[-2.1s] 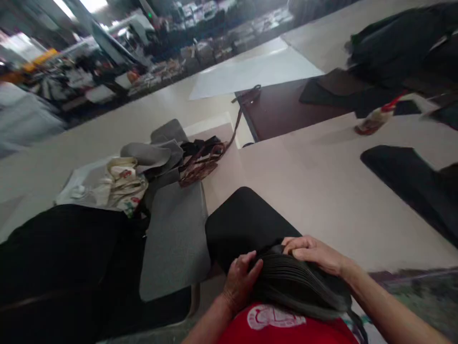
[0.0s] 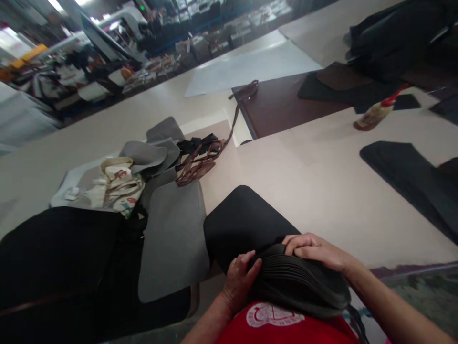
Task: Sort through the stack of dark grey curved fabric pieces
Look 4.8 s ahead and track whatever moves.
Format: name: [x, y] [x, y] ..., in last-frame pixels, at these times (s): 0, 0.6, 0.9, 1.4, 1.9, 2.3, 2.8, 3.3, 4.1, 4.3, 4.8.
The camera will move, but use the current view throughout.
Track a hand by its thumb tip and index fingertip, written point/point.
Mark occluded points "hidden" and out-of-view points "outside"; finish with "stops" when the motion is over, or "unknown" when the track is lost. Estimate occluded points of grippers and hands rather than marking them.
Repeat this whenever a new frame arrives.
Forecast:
right hand: [294, 254]/[289, 262] [292, 249]/[287, 252] [298, 258]/[290, 261] [297, 256]/[290, 261] [297, 254]/[291, 262] [297, 259]/[292, 264] [299, 260]/[291, 265] [299, 263]/[291, 264] [296, 255]/[287, 255] [299, 260]/[295, 267] [299, 261]/[294, 266]

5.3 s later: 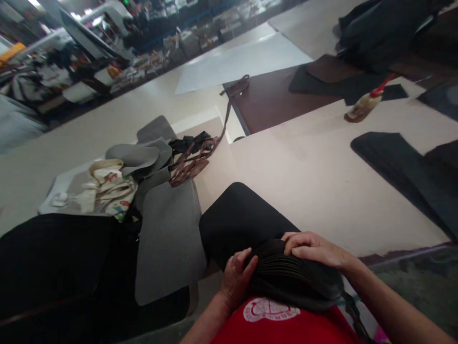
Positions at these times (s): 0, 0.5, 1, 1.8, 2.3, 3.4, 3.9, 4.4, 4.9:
left hand: [250, 268]/[256, 258] [251, 269]/[256, 258] [250, 268]/[256, 258] [250, 269]/[256, 258] [251, 270]/[256, 258] [253, 270]/[256, 257] [254, 271]/[256, 256] [260, 276]/[257, 253] [271, 294]/[258, 252]
right hand: [292, 254]/[288, 260] [293, 257]/[289, 260] [290, 254]/[286, 255] [292, 255]/[287, 257] [295, 263]/[288, 262] [292, 256]/[284, 259] [296, 265]/[288, 265] [296, 261]/[289, 268] [294, 265]/[286, 263]

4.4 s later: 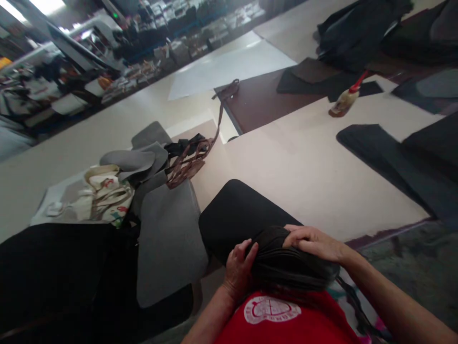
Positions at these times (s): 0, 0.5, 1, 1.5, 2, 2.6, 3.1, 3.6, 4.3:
left hand: [261, 267]/[256, 244] [272, 283]/[257, 243] [272, 284]/[257, 243] [272, 282]/[256, 244] stops
right hand: [292, 245]/[287, 253] [291, 249]/[284, 250] [291, 247]/[283, 248] [295, 254]/[288, 255] [292, 248]/[283, 248] [295, 250]/[287, 255] [293, 251]/[285, 253] [298, 261]/[286, 255] [309, 283]/[291, 265]

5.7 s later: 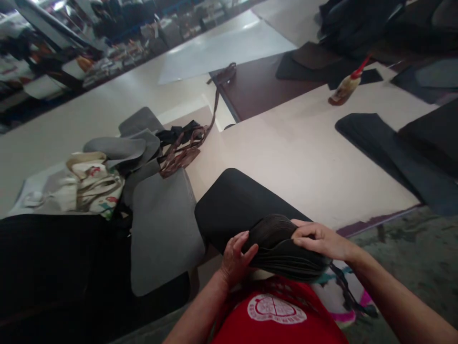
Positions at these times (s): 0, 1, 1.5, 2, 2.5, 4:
left hand: [260, 264]/[257, 247] [257, 258]/[261, 240] [260, 259]/[262, 237] [259, 258]/[262, 238] [260, 259]/[261, 238] [266, 270]/[262, 232]
right hand: [293, 241]/[297, 251] [299, 240]/[291, 250] [295, 251]/[286, 245] [298, 252]/[287, 246] [291, 238]/[287, 244] [301, 247]/[289, 246]

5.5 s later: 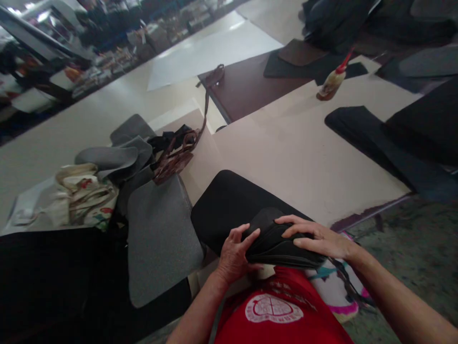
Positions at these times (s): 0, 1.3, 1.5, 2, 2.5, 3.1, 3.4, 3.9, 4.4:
right hand: [296, 244]/[284, 240] [296, 239]/[283, 240] [298, 244]/[291, 251] [298, 246]/[290, 251] [299, 243]/[291, 250] [300, 252]/[289, 251] [298, 251]/[287, 247] [309, 264]/[296, 258] [302, 248]/[290, 248]

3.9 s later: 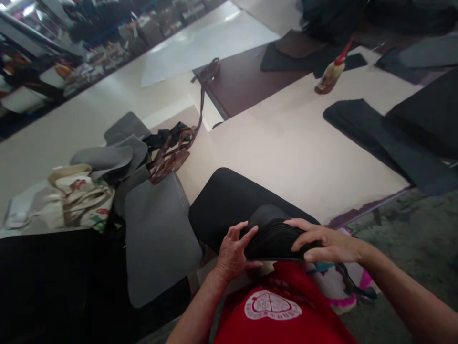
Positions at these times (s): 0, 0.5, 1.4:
stack of dark grey curved fabric pieces: [273, 234] [274, 234] [259, 248]
left hand: [264, 267]/[256, 227] [264, 266]/[256, 227] [234, 267]/[207, 251]
right hand: [307, 261]/[295, 255] [300, 245]/[288, 245] [299, 259]/[283, 226]

